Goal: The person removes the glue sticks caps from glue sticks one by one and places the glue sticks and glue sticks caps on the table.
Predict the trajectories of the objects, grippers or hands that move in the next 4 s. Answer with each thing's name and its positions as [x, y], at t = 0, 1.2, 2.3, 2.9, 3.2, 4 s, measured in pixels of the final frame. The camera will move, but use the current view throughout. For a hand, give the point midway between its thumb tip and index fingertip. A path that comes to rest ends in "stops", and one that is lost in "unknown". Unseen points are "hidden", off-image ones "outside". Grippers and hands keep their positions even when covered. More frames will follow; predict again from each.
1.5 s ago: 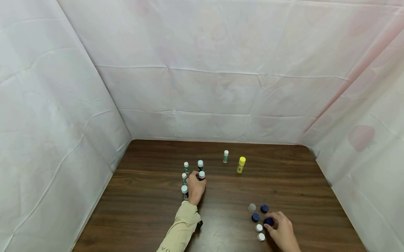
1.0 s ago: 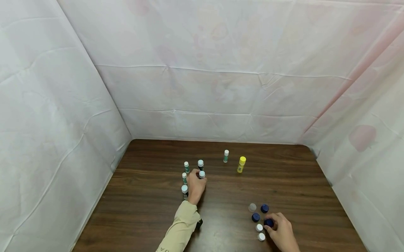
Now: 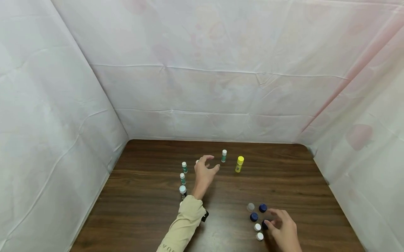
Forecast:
yellow cap: [241, 160] [241, 160] [240, 160] [240, 161] [239, 162] [241, 169]
left hand: [216, 162] [233, 165] [240, 164] [239, 166] [238, 166] [238, 173]
right hand: [267, 219] [260, 190] [248, 176] [245, 168] [245, 166] [238, 167]

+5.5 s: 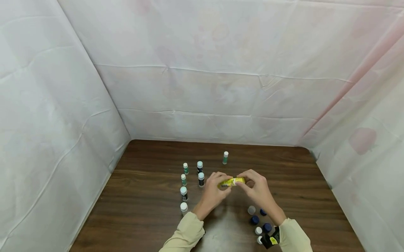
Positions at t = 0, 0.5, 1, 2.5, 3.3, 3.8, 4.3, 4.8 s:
yellow glue stick: [229, 183] [229, 186] [228, 187] [221, 190] [218, 188] [216, 188] [213, 188] [207, 187]
yellow cap: [241, 181] [240, 185] [239, 187] [237, 187] [240, 186] [242, 187] [246, 190] [251, 195]
left hand: [232, 184] [231, 187] [231, 189] [224, 191] [222, 190] [218, 190] [214, 190] [208, 189]
right hand: [237, 182] [236, 187] [235, 189] [233, 191] [236, 190] [238, 191] [242, 194] [246, 198]

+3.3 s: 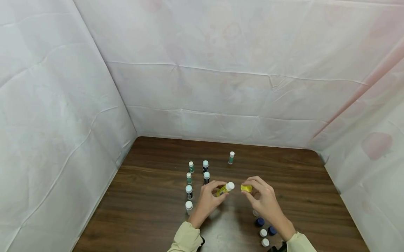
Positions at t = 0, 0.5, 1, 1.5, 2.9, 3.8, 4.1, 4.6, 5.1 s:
yellow glue stick: [224, 189] [222, 189] [219, 188] [213, 187] [209, 189] [207, 192] [207, 192] hidden hidden
yellow cap: [246, 188] [249, 189] [252, 192] [258, 198] [272, 213] [277, 225] [279, 228] [281, 234] [280, 242]
left hand: [227, 191] [224, 190] [220, 190] [214, 189] [209, 190] [208, 192] [208, 189] [216, 181] [226, 169]
right hand: [242, 192] [244, 193] [248, 196] [253, 200] [268, 215] [274, 226] [276, 229] [278, 235] [276, 243]

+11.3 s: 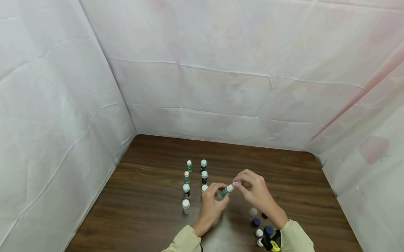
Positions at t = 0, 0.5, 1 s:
green glue stick: [226, 191] [215, 199] [207, 207]
small white cap: [237, 183] [244, 187] [262, 202]
left hand: [227, 193] [216, 201] [207, 208]
right hand: [233, 187] [240, 189] [259, 203]

